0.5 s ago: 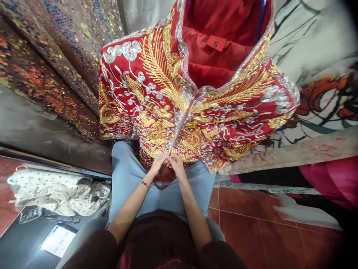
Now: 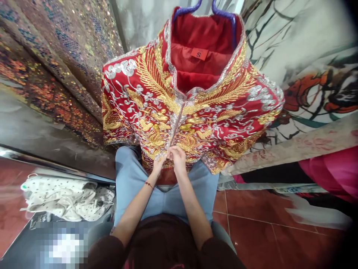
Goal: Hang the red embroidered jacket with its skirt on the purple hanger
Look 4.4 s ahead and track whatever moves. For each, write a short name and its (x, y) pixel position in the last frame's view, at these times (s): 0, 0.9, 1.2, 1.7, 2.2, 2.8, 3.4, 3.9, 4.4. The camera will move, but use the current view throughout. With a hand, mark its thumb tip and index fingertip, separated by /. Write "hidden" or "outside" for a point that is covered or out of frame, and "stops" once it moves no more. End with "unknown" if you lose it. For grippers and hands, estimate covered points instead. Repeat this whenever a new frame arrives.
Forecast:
red and gold embroidered jacket: (180, 116) (180, 122) (176, 126) (175, 122) (178, 122) (178, 123) (177, 126) (175, 129) (173, 152)
right hand: (169, 147)/(169, 150) (178, 126)/(175, 129) (181, 104)/(178, 111) (183, 91)/(188, 108) (209, 85)/(215, 69) (248, 94)/(257, 78) (250, 99)/(247, 105) (233, 131)/(238, 120) (249, 170)/(258, 147)

